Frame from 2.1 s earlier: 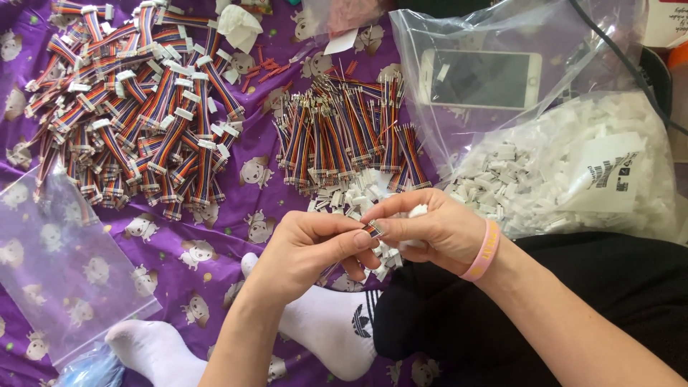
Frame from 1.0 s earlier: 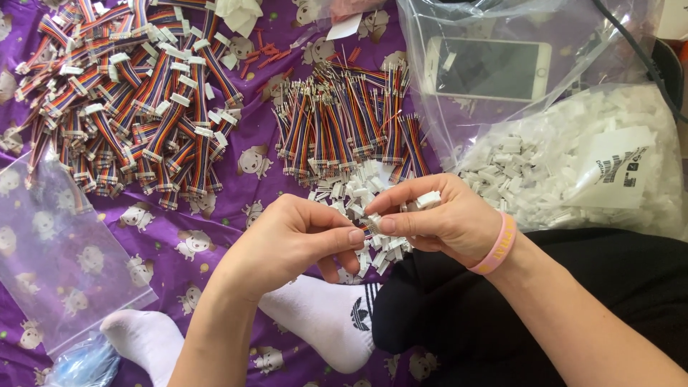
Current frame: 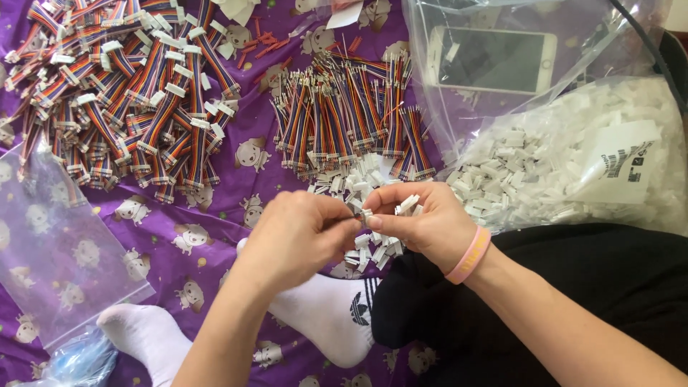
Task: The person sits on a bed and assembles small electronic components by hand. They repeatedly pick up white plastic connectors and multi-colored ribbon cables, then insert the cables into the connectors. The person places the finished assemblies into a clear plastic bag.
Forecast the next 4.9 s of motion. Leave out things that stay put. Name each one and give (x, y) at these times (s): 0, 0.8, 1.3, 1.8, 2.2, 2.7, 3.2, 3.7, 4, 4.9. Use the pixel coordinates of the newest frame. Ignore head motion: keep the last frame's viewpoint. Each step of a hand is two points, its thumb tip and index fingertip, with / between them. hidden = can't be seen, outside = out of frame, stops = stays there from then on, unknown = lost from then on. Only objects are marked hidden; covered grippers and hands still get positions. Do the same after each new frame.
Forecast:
rainbow ribbon cable: (353, 219) (351, 213) (348, 224) (346, 223) (345, 221) (210, 179) stops
rainbow ribbon cable: hidden hidden hidden hidden hidden hidden hidden (346, 192) (365, 188) (366, 230)
handful of white connectors: (407, 205) (406, 206) (405, 211) (398, 213) (400, 208) (409, 216) (387, 243) hidden hidden (422, 211)
white plastic connector: (367, 216) (366, 211) (364, 221) (361, 223) (358, 219) (225, 154) stops
left hand: (351, 228)/(356, 241) (348, 218)/(345, 242) (344, 230)/(353, 236) (342, 228)/(339, 251) (336, 227)/(334, 247) (367, 232)/(378, 227) (431, 146)/(411, 157) (355, 188)/(347, 201) (356, 197)/(354, 194) (381, 215)/(394, 217)
right hand: (370, 226)/(370, 209) (362, 220)/(364, 205) (366, 232)/(364, 213) (360, 231)/(359, 215) (364, 224)/(360, 208) (406, 169)/(380, 184) (363, 235)/(362, 231) (354, 221)/(354, 217) (364, 219)/(356, 216) (386, 181)/(388, 200)

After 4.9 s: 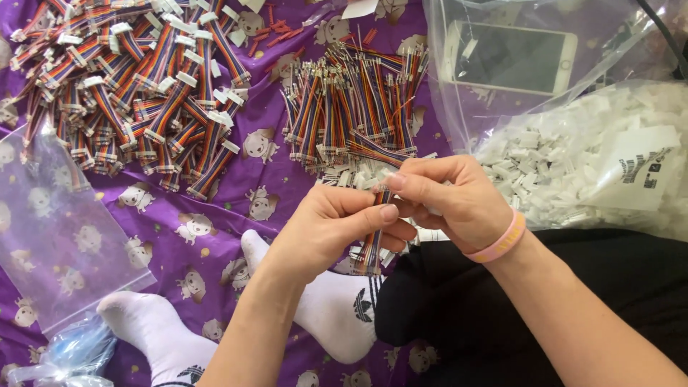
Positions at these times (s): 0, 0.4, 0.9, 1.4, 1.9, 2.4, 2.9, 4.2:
rainbow ribbon cable: (375, 228) (376, 200) (367, 225) (371, 237) (352, 230) (353, 229) (356, 221) (356, 214)
handful of white connectors: (432, 211) (426, 204) (416, 219) (416, 212) (423, 209) (423, 209) (418, 208) (414, 204)
left hand: (391, 213)/(403, 215) (380, 193)/(388, 193) (376, 226)/(384, 226) (382, 241)/(388, 242) (360, 228)/(368, 230) (358, 226)/(366, 231) (358, 229)/(363, 237) (350, 222)/(357, 233)
right hand: (396, 179)/(398, 198) (402, 161)/(386, 172) (394, 198)/(376, 183) (381, 200)/(373, 197) (396, 216)/(383, 198) (394, 217)/(381, 196) (385, 217)/(376, 201) (376, 221)/(374, 207)

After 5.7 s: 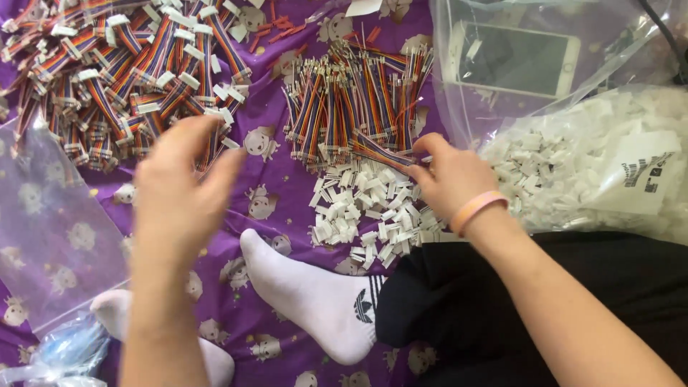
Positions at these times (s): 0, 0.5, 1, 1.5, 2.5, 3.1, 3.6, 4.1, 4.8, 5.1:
rainbow ribbon cable: (384, 155) (390, 156) (366, 169) (349, 190) (363, 218) (354, 215) (350, 196) (348, 196) (352, 207) (354, 211)
handful of white connectors: hidden hidden hidden hidden (426, 203) (414, 199) (413, 212) (410, 211) (411, 217) (419, 218)
left hand: (235, 155)/(215, 116) (354, 190)/(359, 192) (367, 191)/(377, 183) (344, 163)/(361, 152) (380, 190)/(391, 194) (366, 209)/(378, 216) (355, 192)/(367, 197) (353, 195)/(364, 195) (359, 205)/(371, 209) (361, 209)/(373, 214)
right hand: (411, 169)/(424, 152) (412, 177)/(416, 177) (379, 203)/(381, 199) (370, 222)/(367, 223) (391, 167)/(386, 168) (399, 183)/(375, 168) (389, 188)/(375, 183) (387, 186)/(372, 182) (388, 190)/(364, 178) (383, 198)/(373, 203)

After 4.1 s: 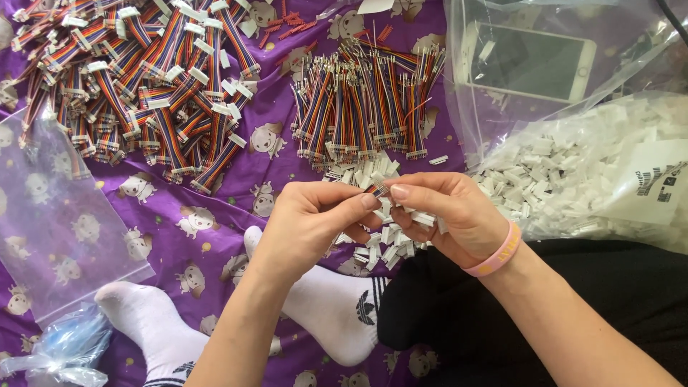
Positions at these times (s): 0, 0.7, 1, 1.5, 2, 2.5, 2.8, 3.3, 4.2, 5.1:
rainbow ribbon cable: (363, 202) (368, 213) (369, 217) (368, 225) (351, 237) (353, 236) (351, 235) (358, 226) (360, 218) (362, 213)
handful of white connectors: (424, 218) (425, 224) (432, 225) (432, 217) (438, 223) (436, 223) (434, 223) (430, 214) (421, 212) (422, 212)
left hand: (368, 200)/(379, 201) (374, 210)/(385, 215) (376, 215)/(387, 220) (374, 227)/(386, 227) (366, 232)/(377, 236) (364, 232)/(375, 238) (363, 230)/(374, 236) (360, 230)/(369, 240) (363, 231)/(369, 241) (360, 217)/(356, 243)
right hand: (402, 192)/(386, 188) (402, 197)/(378, 184) (397, 204)/(386, 208) (401, 220)/(383, 198) (402, 220)/(387, 200) (398, 218)/(386, 196) (396, 219)/(383, 199) (393, 218)/(381, 199) (382, 222)/(380, 208) (380, 221)/(378, 207)

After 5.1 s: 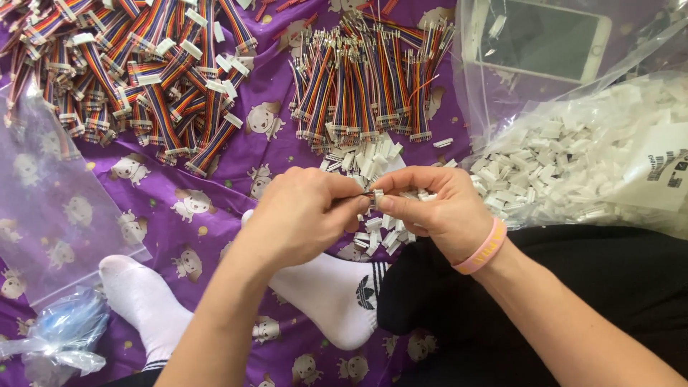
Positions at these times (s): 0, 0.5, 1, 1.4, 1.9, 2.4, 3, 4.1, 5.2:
rainbow ribbon cable: (360, 198) (362, 197) hidden hidden hidden (356, 133) (343, 166) (372, 174) (344, 230)
left hand: (358, 202)/(355, 229) (362, 200)/(367, 227) (328, 132)/(309, 138) (361, 134)/(339, 149) (371, 128)/(342, 135) (376, 169)/(381, 165) (335, 140)/(355, 131) (380, 168)/(394, 170) (372, 222)/(383, 221)
right hand: (379, 207)/(377, 192) (380, 200)/(377, 185) (392, 160)/(383, 173) (392, 161)/(386, 157) (392, 162)/(386, 155) (377, 174)/(368, 170) (370, 208)/(365, 203) (409, 134)/(375, 140) (388, 202)/(367, 169)

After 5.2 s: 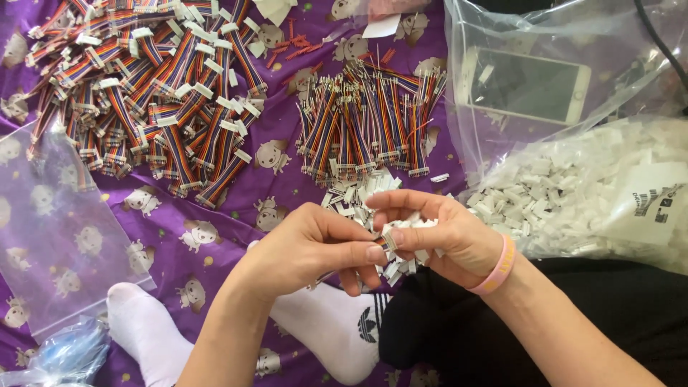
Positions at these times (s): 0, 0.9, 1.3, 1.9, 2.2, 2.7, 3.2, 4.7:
rainbow ribbon cable: (349, 261) (332, 262) (330, 261) (332, 262) (331, 262) (331, 262) (345, 246) (365, 225)
left hand: (376, 255)/(386, 253) (367, 254)/(374, 259) (359, 251)/(365, 261) (363, 249)/(369, 258) (365, 250)/(369, 256) (365, 253)/(371, 259) (361, 243)/(369, 252) (362, 227)/(371, 246)
right hand: (390, 235)/(371, 203) (393, 242)/(386, 226) (390, 241)/(383, 227) (389, 240)/(382, 225) (389, 237)/(384, 225) (387, 238)/(383, 225) (386, 239)/(382, 223) (387, 230)/(386, 216)

